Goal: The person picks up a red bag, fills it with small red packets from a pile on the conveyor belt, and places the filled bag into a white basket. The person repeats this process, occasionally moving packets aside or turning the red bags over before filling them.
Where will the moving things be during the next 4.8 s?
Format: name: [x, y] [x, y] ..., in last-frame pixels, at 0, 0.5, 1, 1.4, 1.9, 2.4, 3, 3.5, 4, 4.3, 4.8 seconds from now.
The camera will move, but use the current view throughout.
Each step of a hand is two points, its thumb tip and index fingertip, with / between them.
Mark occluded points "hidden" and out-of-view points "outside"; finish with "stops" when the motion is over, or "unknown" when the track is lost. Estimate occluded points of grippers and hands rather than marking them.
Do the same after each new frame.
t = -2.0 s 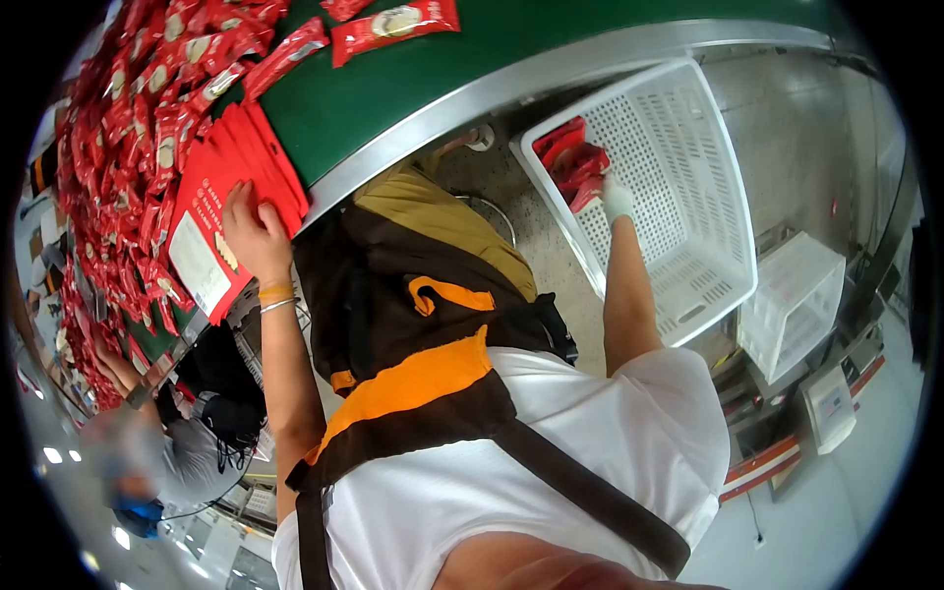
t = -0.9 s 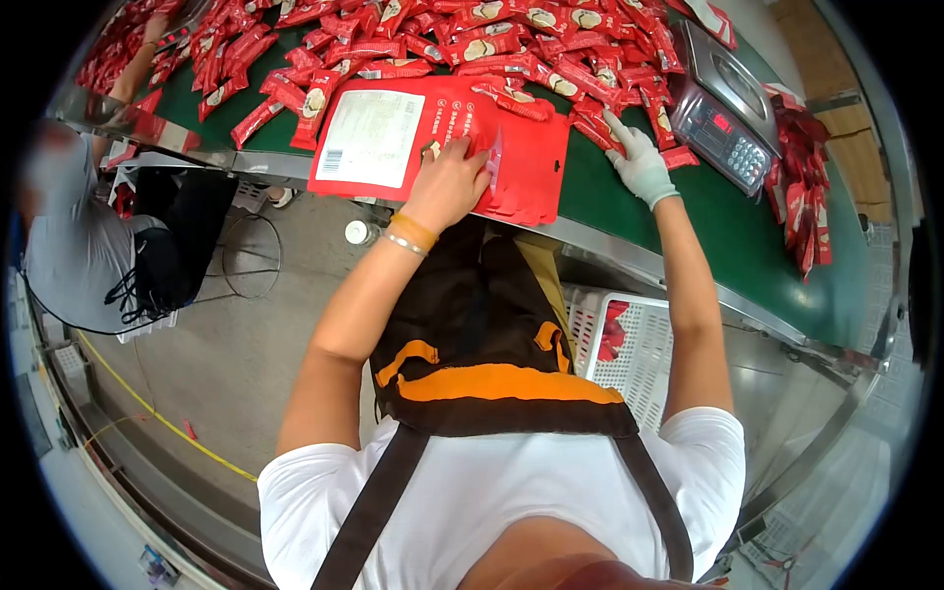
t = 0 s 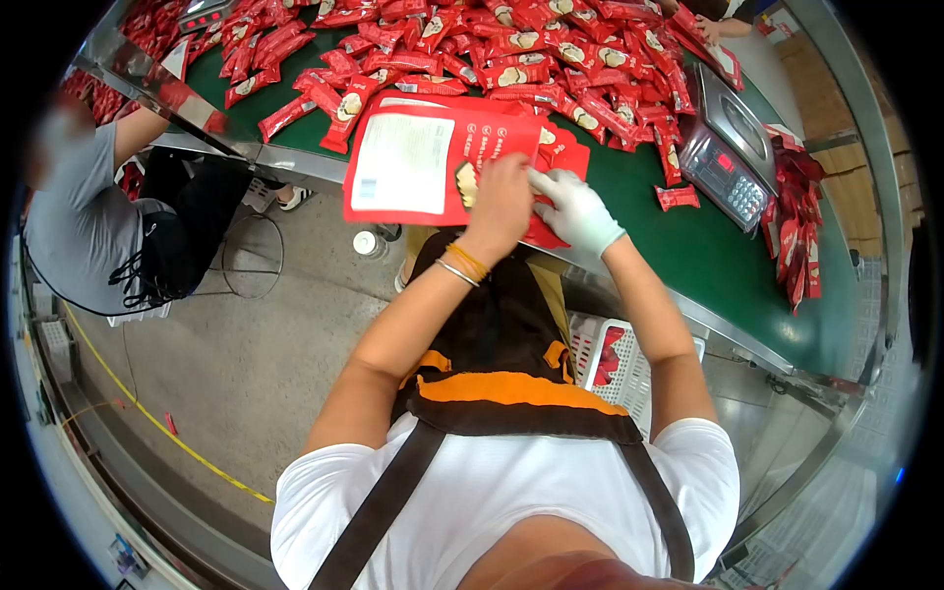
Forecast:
large red snack bag: [440, 167] [493, 185] [482, 170] [484, 169] [482, 176] [486, 171] stops
handful of small red packets: hidden hidden hidden hidden [508, 67] [608, 150] [620, 202] hidden hidden hidden hidden
handful of small red packets: hidden hidden hidden hidden hidden hidden hidden hidden [525, 98] [519, 96] [595, 119]
left hand: [529, 187]/[528, 174] [509, 132]/[510, 112] [466, 127]/[468, 102] [472, 143]/[468, 104] [473, 144]/[470, 112] [473, 144]/[471, 115] [473, 139]/[470, 112] [482, 141]/[478, 105] [487, 145]/[487, 117] stops
right hand: [545, 198]/[527, 164] [506, 195]/[497, 183] [498, 196]/[489, 188] [548, 187]/[540, 181] [518, 91]/[522, 60] [618, 172]/[622, 127] [628, 232]/[637, 198] [534, 188]/[527, 168] [575, 110]/[570, 104] [530, 106]/[524, 78] [612, 127]/[603, 100]

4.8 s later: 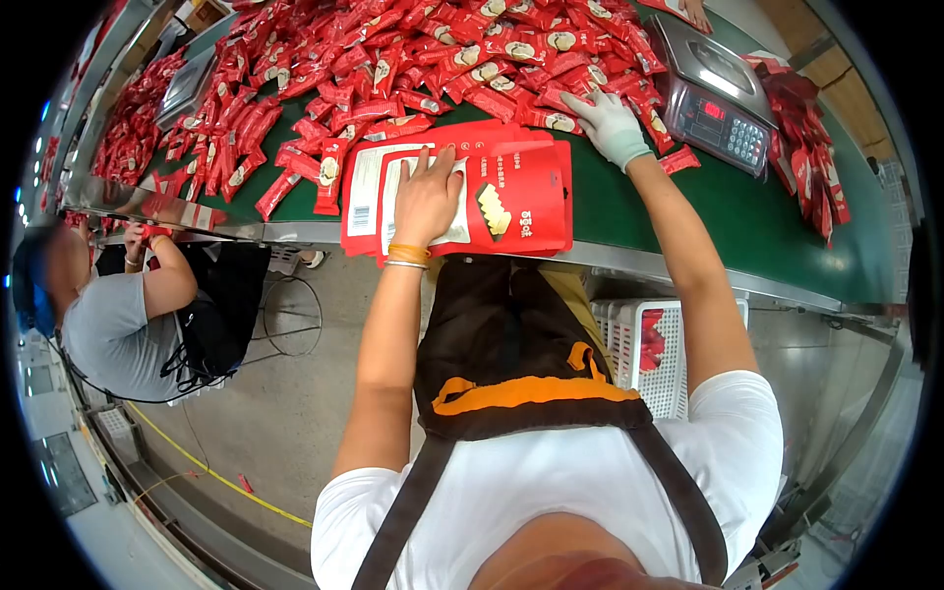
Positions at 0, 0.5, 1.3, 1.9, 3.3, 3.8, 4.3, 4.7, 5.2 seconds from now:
large red snack bag: [472, 195] [471, 198] [468, 191] [472, 198] [469, 194] [476, 197] [680, 70] [729, 80] [731, 83]
handful of small red packets: [561, 112] [612, 129] hidden hidden hidden hidden hidden hidden hidden
small red packet: [679, 159] [679, 159] [679, 159] [658, 162] hidden hidden hidden hidden hidden
left hand: [456, 171]/[448, 145] [453, 171]/[447, 145] [459, 172]/[455, 134] [458, 178]/[450, 144] [498, 167]/[485, 155] [527, 148]/[525, 135] [517, 210]/[510, 184] stops
right hand: [583, 113]/[565, 89] [625, 158]/[625, 120] [496, 197]/[483, 179] [670, 177]/[664, 150] [492, 187]/[483, 166] [554, 181]/[541, 160] [708, 99]/[703, 93] [773, 129]/[743, 117] [728, 188]/[718, 187]

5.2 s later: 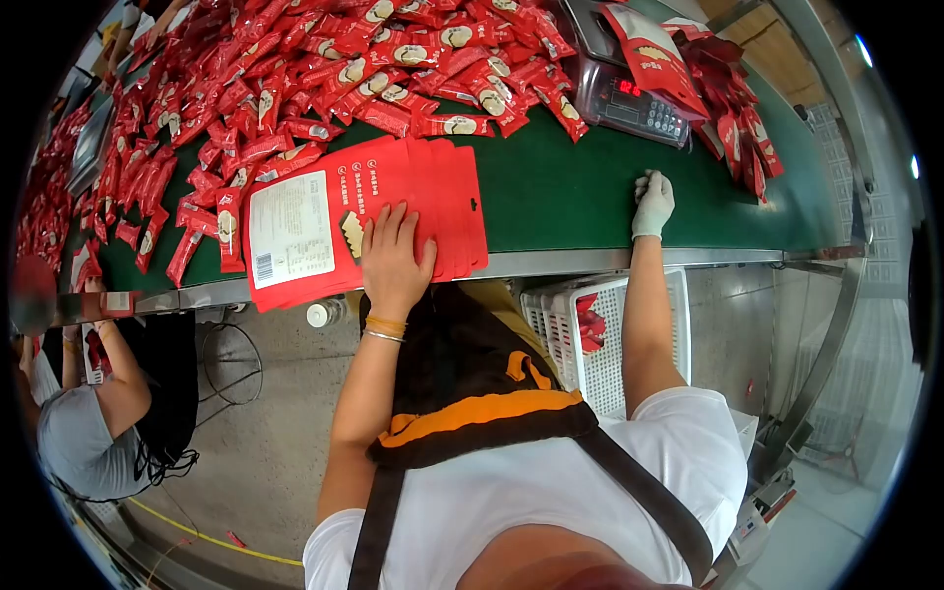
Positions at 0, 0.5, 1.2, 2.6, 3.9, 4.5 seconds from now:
large red snack bag: [653, 59] [653, 59] [535, 194] [539, 232] [535, 222] [533, 213]
heap of small red packets: [354, 66] [354, 66] [354, 66] [363, 56] [333, 38] [319, 51]
left hand: [428, 236]/[413, 211] [426, 235]/[414, 212] [448, 235]/[401, 186] outside [331, 17]/[303, 1] [421, 40]/[395, 28]
right hand: [655, 168]/[644, 168] [646, 122]/[663, 120] [649, 168]/[630, 158] [613, 191]/[589, 180] [618, 193]/[600, 178] [614, 185]/[592, 171]

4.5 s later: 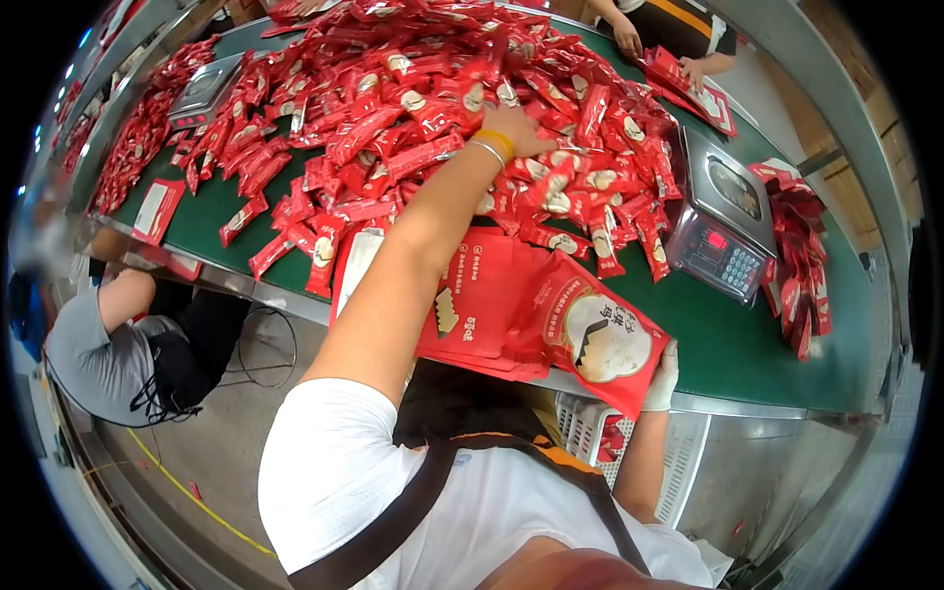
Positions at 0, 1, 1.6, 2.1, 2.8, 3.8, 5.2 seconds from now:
large red snack bag: [597, 333] [595, 337] [601, 355] [596, 343] [603, 334] [595, 332] [521, 386]
heap of small red packets: [457, 118] [460, 125] [486, 127] [457, 120] [435, 121] [454, 200] [454, 200]
left hand: [553, 147]/[530, 121] [393, 105]/[376, 91] [447, 43]/[441, 23] [345, 92]/[339, 70] [410, 106]/[393, 86] [555, 311]/[536, 282] [475, 360]/[463, 308]
right hand: [675, 337]/[661, 317] [675, 336]/[661, 317] [674, 333]/[650, 319] [675, 335]/[655, 318] [673, 333]/[653, 315] [632, 338]/[609, 315] [524, 376]/[502, 352]

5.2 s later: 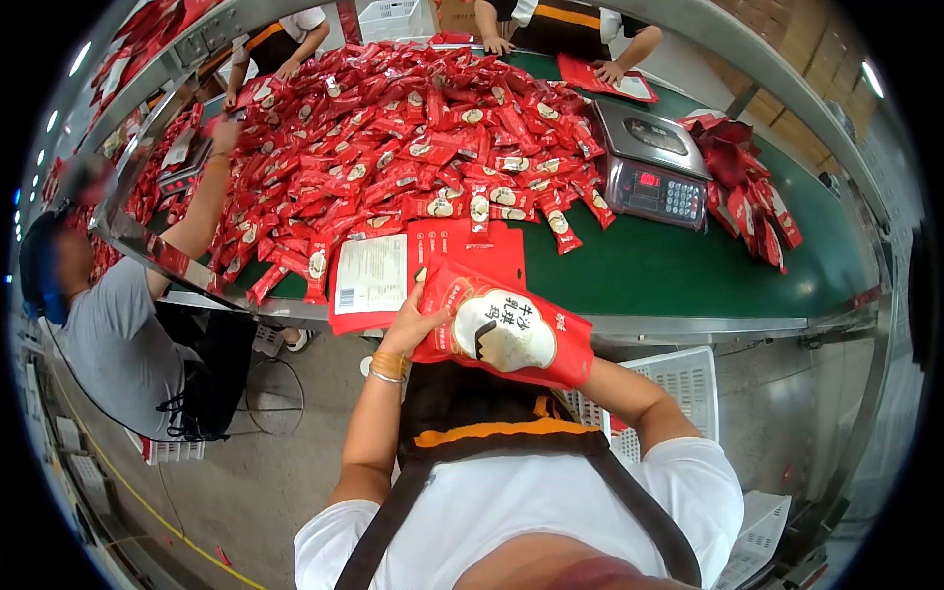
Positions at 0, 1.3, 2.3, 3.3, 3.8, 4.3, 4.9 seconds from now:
large red snack bag: [501, 327] [504, 325] [414, 327] [492, 325] [477, 279] stops
left hand: [454, 308]/[437, 274] [458, 314]/[435, 280] [354, 355]/[351, 336] [439, 306]/[420, 279] [451, 262]/[439, 228] [456, 260]/[444, 226] [412, 251]/[412, 234]
right hand: [502, 319]/[477, 303] [491, 337]/[472, 319] [429, 93]/[442, 70] [494, 308]/[468, 307] unknown

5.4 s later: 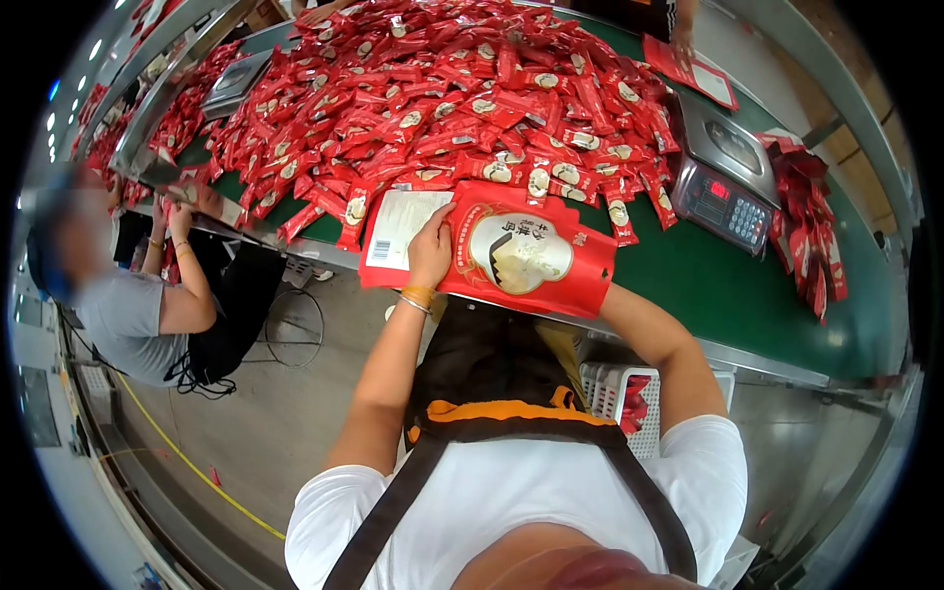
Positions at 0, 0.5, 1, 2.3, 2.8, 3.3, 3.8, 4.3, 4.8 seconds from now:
left hand: [446, 221]/[452, 200] [446, 222]/[452, 202] [463, 227]/[462, 205] [525, 239]/[518, 195] [516, 236]/[507, 202] stops

